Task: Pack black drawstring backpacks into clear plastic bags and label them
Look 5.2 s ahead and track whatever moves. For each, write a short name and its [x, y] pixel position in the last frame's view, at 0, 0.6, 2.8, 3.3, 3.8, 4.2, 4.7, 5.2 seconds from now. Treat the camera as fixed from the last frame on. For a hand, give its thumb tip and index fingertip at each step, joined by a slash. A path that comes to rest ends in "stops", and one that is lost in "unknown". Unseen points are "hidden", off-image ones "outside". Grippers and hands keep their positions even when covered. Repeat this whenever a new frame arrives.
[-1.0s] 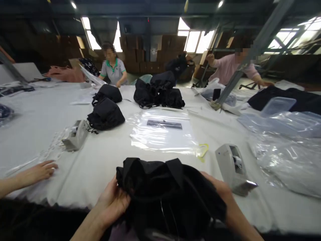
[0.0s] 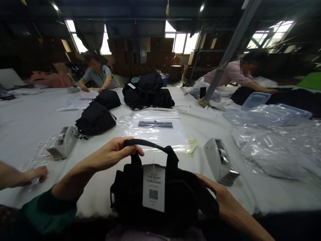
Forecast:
black drawstring backpack with white tag: [158, 197] [153, 195] [158, 161] [156, 163] [153, 165] [158, 165] stops
left hand: [139, 147]/[143, 152] [147, 133]/[144, 139] [126, 153]/[127, 151] unknown
right hand: [198, 193]/[192, 175] [170, 184]/[151, 184] unknown

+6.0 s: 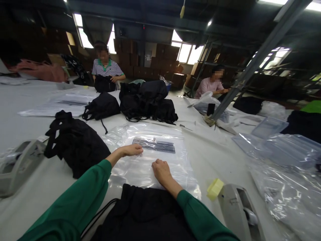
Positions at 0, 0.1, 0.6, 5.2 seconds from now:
left hand: [145, 150]/[141, 153] [144, 147]/[142, 151] [132, 154]/[132, 157] unknown
right hand: [152, 166]/[152, 165] [154, 161]/[153, 163] [166, 163]/[164, 164] unknown

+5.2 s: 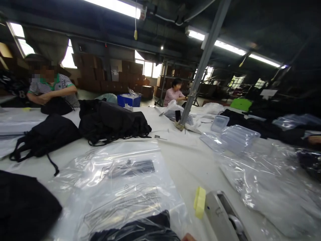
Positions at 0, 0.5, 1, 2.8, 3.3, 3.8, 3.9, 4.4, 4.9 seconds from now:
clear plastic bag: hidden hidden outside outside outside outside [113, 238] outside outside

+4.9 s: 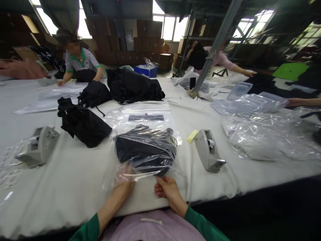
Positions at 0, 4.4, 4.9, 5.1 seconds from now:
black drawstring backpack: [125, 85] [107, 103] [101, 102] [101, 102]
left hand: [135, 174]/[136, 166] [110, 112]/[118, 110] [123, 113]/[123, 109] [130, 140]/[132, 127]

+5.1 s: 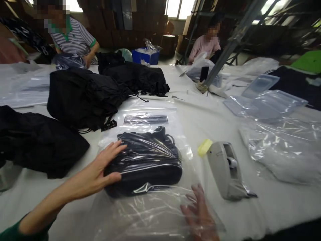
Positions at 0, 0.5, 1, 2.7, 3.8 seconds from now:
clear plastic bag: [148, 184] [140, 202] [142, 205] [146, 219] [144, 200]
left hand: [119, 170]/[122, 145] outside/[72, 208] outside outside outside/[145, 224]
right hand: [185, 205]/[198, 187] [203, 229]/[222, 206] outside/[213, 235] unknown

